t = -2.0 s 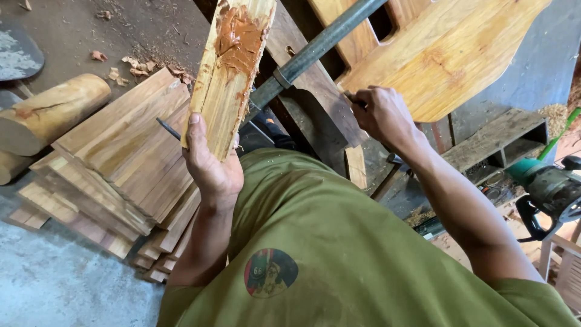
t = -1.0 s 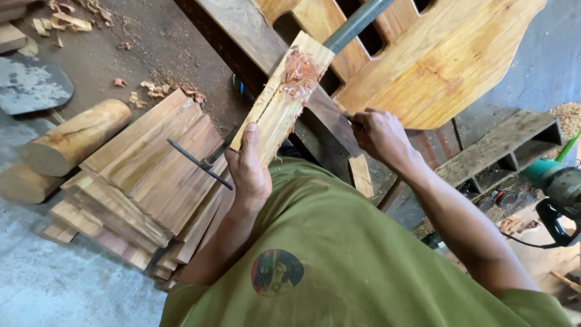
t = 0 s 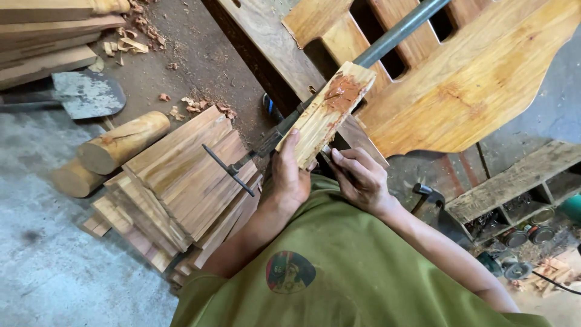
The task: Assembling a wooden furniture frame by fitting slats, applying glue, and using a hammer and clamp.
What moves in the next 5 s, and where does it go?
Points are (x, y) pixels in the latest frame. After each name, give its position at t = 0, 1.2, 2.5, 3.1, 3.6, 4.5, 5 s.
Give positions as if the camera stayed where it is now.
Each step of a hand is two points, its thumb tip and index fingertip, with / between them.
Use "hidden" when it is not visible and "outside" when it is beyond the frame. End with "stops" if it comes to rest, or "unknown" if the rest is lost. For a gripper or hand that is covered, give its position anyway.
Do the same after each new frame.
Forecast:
wooden scrap board with brown glue paste: (326, 114) (342, 100) (336, 100) (339, 109) (348, 119) (244, 69) (258, 64)
chisel with dark blue handle: (345, 171) (375, 181) (397, 138) (395, 142) (418, 122) (394, 107) (370, 94)
left hand: (297, 127)/(300, 135) (324, 141)/(323, 142) (292, 126)/(297, 127) (301, 122)/(306, 129) (313, 126)/(311, 142) (216, 99)/(220, 100) (223, 96)/(230, 97)
right hand: (330, 163)/(330, 156) (353, 158)/(347, 159) (381, 124)/(380, 119) (391, 123)/(390, 122) (403, 103)/(412, 104) (372, 104)/(373, 109) (353, 96)/(354, 109)

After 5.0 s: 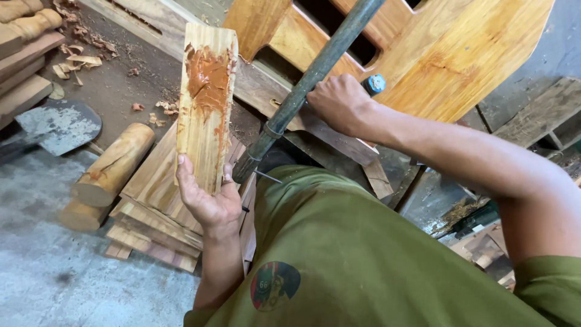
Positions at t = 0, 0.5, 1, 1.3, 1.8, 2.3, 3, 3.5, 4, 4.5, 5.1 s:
wooden scrap board with brown glue paste: (206, 107) (206, 110) (216, 114) (217, 120) (232, 139) (293, 201) (162, 213) (152, 158) (164, 155) (172, 160) (205, 161)
chisel with dark blue handle: (343, 93) (362, 82) (354, 83) (352, 84) (367, 113) (359, 168) (320, 63) (299, 37) (300, 27) (283, 62) (278, 131)
left hand: (178, 159)/(188, 152) (201, 171)/(182, 160) (191, 168)/(191, 153) (190, 167)/(198, 150) (207, 181)/(220, 162) (263, 226)/(270, 218) (148, 254)/(157, 240) (138, 205)/(143, 194) (147, 201)/(155, 187) (148, 203)/(160, 181) (176, 197)/(188, 186)
right hand: (324, 100)/(330, 113) (344, 94)/(351, 100) (335, 89)/(341, 95) (336, 94)/(340, 97) (352, 108)/(356, 117) (337, 166)/(342, 165) (289, 67)/(290, 66) (275, 49)/(283, 55) (276, 43)/(286, 47) (263, 60)/(280, 62) (254, 126)/(260, 124)

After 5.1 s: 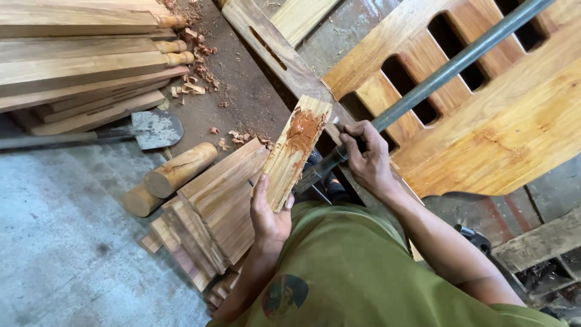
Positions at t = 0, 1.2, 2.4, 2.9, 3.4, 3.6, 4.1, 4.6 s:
wooden scrap board with brown glue paste: (292, 153) (232, 135) (240, 138) (256, 136) (271, 139) (249, 123) (242, 130) (245, 131)
chisel with dark blue handle: (357, 141) (345, 95) (364, 116) (324, 125) (317, 132) (347, 123) (341, 100) (353, 112)
left hand: (263, 172)/(272, 169) (214, 163)/(223, 166) (222, 169)/(230, 169) (233, 161)/(246, 157) (247, 161)/(259, 157) (225, 157)/(239, 149) (222, 160)/(231, 161) (226, 163)/(234, 161)
right hand: (341, 133)/(345, 133) (329, 92)/(337, 90) (343, 110)/(349, 111) (308, 124)/(310, 120) (299, 129)/(305, 130) (329, 124)/(333, 121) (320, 93)/(330, 93) (333, 102)/(342, 104)

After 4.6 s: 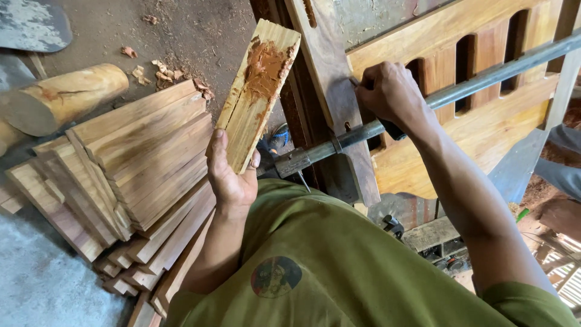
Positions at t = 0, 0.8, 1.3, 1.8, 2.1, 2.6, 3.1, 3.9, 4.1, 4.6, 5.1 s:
wooden scrap board with brown glue paste: (254, 94) (250, 95) (247, 92) (281, 113) (354, 172) (395, 221) (460, 122) (476, 39) (476, 40) (470, 44) (471, 45)
chisel with dark blue handle: (377, 108) (378, 119) (381, 111) (387, 150) (388, 225) (399, 261) (497, 209) (562, 119) (563, 117) (561, 122) (561, 137)
left hand: (220, 131)/(228, 129) (215, 130)/(224, 132) (214, 133)/(219, 130) (249, 135)/(257, 132) (327, 186)/(323, 185) (372, 230)/(366, 226) (437, 135)/(425, 133) (454, 50)/(446, 55) (452, 51)/(445, 57) (451, 54)/(439, 55) (451, 55)/(439, 55)
right hand: (359, 89)/(367, 95) (358, 99)/(364, 102) (360, 87)/(366, 96) (376, 136)/(381, 136) (373, 217)/(379, 215) (393, 259)/(396, 258) (494, 202)/(496, 198) (554, 103)/(555, 105) (555, 100)/(554, 105) (552, 107)/(549, 113) (558, 121)/(549, 127)

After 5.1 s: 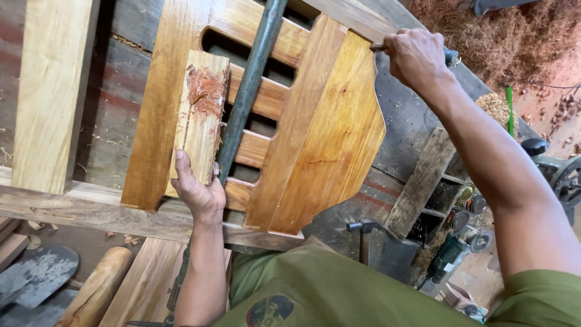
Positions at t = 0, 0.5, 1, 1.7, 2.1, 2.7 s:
wooden scrap board with brown glue paste: (201, 116) (202, 119) (293, 132) (313, 141) (323, 144) (327, 145)
chisel with dark blue handle: (412, 52) (427, 59) (370, 138) (371, 157) (363, 162) (362, 171)
left hand: (179, 153)/(189, 146) (181, 155)/(193, 147) (261, 153)/(266, 158) (281, 161)/(284, 169) (290, 161)/(294, 168) (297, 159)/(299, 166)
right hand: (391, 44)/(394, 52) (415, 53)/(412, 66) (360, 132)/(363, 123) (359, 150)/(363, 145) (348, 153)/(351, 152) (367, 153)/(359, 151)

